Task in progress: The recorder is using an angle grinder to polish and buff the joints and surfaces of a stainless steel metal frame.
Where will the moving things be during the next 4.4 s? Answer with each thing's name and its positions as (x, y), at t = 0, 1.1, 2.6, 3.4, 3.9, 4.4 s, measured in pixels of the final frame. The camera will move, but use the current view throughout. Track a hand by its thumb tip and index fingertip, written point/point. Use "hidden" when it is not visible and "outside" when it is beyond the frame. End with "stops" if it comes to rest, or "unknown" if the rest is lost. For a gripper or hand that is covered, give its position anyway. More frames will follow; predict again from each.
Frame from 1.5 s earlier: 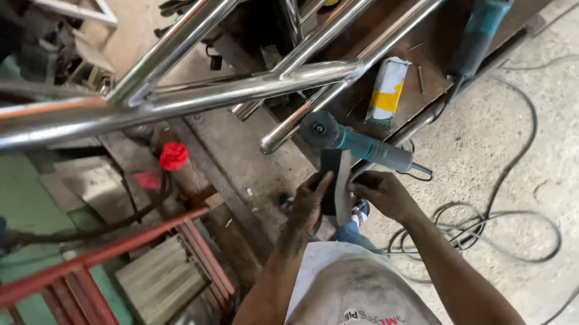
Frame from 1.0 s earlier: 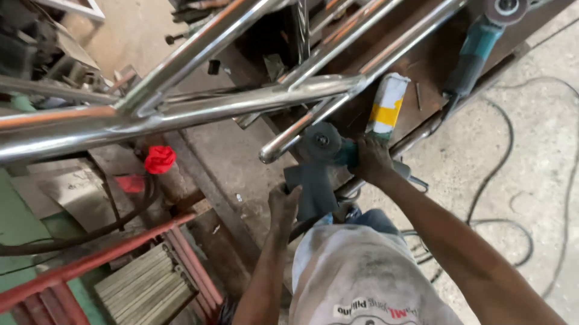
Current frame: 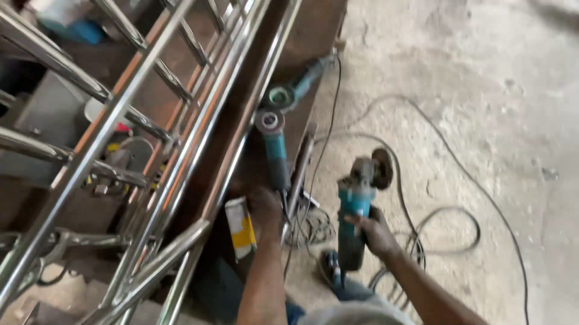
teal angle grinder with black backing disc: (356, 209) (288, 264) (264, 255) (259, 258) (245, 253) (248, 259)
square dark sandpaper sheet: hidden hidden (206, 264) (220, 199) (240, 190) (240, 190)
small metal lock nut: hidden (291, 241) (228, 267) (218, 269) (211, 271) (207, 276)
left hand: (277, 195)/(264, 198) (265, 281)/(261, 262) (231, 291)/(224, 294) (235, 223)/(221, 208) (203, 282)/(207, 276) (218, 271)/(220, 265)
right hand: (354, 224)/(359, 213) (313, 245)/(317, 250) (291, 275)/(280, 244) (277, 269)/(260, 245) (240, 264)/(232, 237) (227, 271)/(216, 254)

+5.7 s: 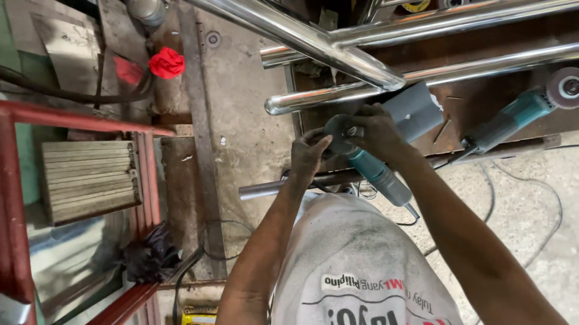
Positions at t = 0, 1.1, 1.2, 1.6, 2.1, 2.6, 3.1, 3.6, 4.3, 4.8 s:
teal angle grinder with black backing disc: (366, 164) (409, 153) stops
square dark sandpaper sheet: (410, 115) (417, 122) (416, 118) (423, 114) (420, 122) (420, 117) (372, 124) (366, 126) (358, 121) (358, 121)
square dark sandpaper sheet: hidden hidden hidden hidden hidden hidden (428, 116) (408, 121) (445, 123) (445, 118)
left hand: (329, 136)/(326, 132) (406, 132)/(393, 113) (404, 129)/(391, 111) (405, 126)/(402, 113) (399, 130)/(400, 121) (388, 119)/(382, 109) (362, 143)/(362, 127) (368, 164)/(365, 137) (444, 148)/(428, 123) (423, 144)/(428, 128)
right hand: (342, 140)/(349, 124) (419, 136)/(427, 140) (419, 134)/(427, 137) (433, 129)/(435, 133) (436, 131)/(436, 135) (438, 131)/(440, 127) (378, 138)/(389, 140) (419, 132)/(427, 137) (443, 131)/(439, 134) (449, 121)/(440, 129)

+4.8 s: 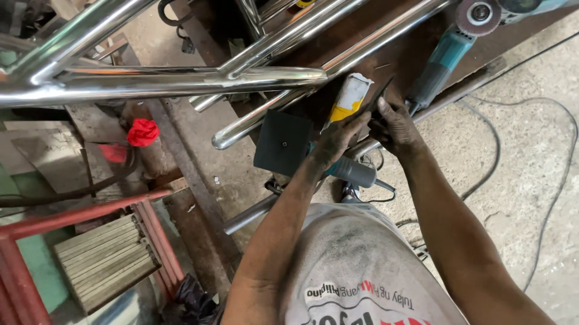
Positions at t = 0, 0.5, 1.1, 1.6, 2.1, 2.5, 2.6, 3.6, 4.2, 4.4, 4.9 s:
square dark sandpaper sheet: (375, 101) (363, 116) (362, 115) (352, 98) (374, 88) (333, 95) (281, 106) (246, 148) (246, 159) stops
square dark sandpaper sheet: hidden hidden hidden (370, 98) (387, 85) (427, 75) (418, 85) (318, 137) (343, 186) (342, 183) (309, 151)
left hand: (367, 130)/(368, 112) (361, 119)/(364, 113) (366, 118)/(364, 110) (355, 103)/(351, 101) (396, 115)/(384, 102) (326, 105)/(334, 106) (273, 119)/(282, 108) (289, 165)/(299, 150) (269, 167)/(267, 162) (269, 165)/(267, 160) (255, 171)/(256, 170)
right hand: (381, 101)/(378, 109) (376, 104)/(375, 112) (368, 123)/(374, 118) (389, 112)/(389, 109) (410, 103)/(410, 105) (466, 95)/(465, 91) (466, 99)/(460, 93) (345, 116)/(347, 132) (344, 167)/(334, 143) (342, 164)/(333, 137) (327, 140)/(330, 128)

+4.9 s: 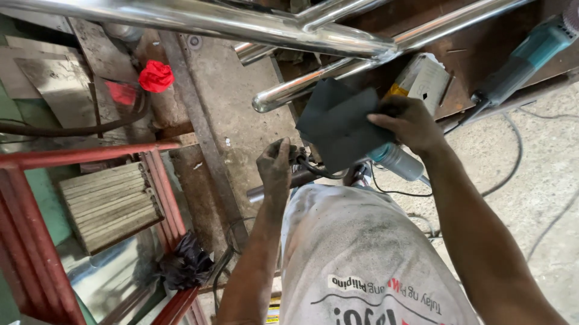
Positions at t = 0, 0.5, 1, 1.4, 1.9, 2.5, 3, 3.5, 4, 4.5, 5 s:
square dark sandpaper sheet: (349, 131) (339, 121) (333, 114) (335, 113) hidden hidden hidden hidden hidden hidden hidden
square dark sandpaper sheet: (427, 88) (427, 88) (422, 85) (448, 81) (333, 119) (326, 115) (330, 119) stops
left hand: (286, 140)/(286, 139) (336, 148)/(330, 129) (351, 152)/(341, 119) (353, 147)/(339, 114) (302, 114)/(301, 117) (343, 144)/(341, 122) (353, 159)/(343, 125) (352, 163)/(344, 128) (352, 163)/(345, 132) (353, 165)/(343, 138) (348, 162)/(343, 135)
right hand: (373, 122)/(378, 111) (360, 104)/(370, 98) (396, 99)/(421, 97) (450, 108)/(455, 107) (365, 125)/(370, 122) (370, 113)/(382, 107) (344, 120)/(349, 109) (338, 123)/(344, 108) (334, 129)/(340, 111) (334, 125)/(345, 110) (335, 125)/(349, 109)

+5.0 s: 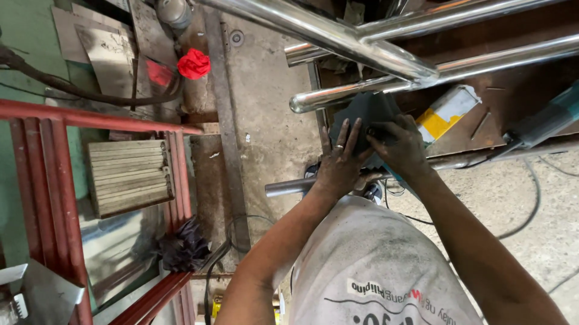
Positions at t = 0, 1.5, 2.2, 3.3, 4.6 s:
square dark sandpaper sheet: (369, 128) (369, 131) (368, 131) (353, 134) (351, 133)
small metal lock nut: (371, 132) (372, 131) (371, 131) (358, 134) (354, 135)
right hand: (366, 138)/(382, 124) (367, 136)/(384, 122) (366, 139)/(385, 124) (358, 144)/(367, 131) (357, 139)/(365, 128)

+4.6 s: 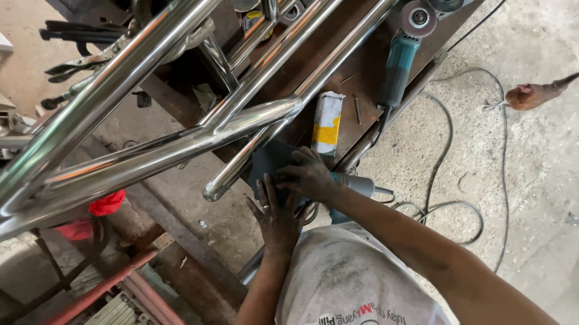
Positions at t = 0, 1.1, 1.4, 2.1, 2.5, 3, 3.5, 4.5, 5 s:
square dark sandpaper sheet: (276, 172) (299, 154) (299, 154) (299, 154) (299, 154) hidden hidden hidden hidden
small metal lock nut: (276, 178) (294, 155) (294, 155) hidden hidden hidden hidden hidden hidden
teal and black angle grinder with buffing disc: hidden hidden (425, 272) (252, 250) (255, 233) (228, 228) (231, 229) (237, 242) (240, 237)
left hand: (312, 204)/(294, 185) (324, 229)/(319, 216) outside/(384, 299) outside/(282, 289) (223, 271)/(257, 230) (204, 243)/(231, 223) (208, 247)/(232, 230) (213, 260)/(240, 237) (219, 255)/(247, 233)

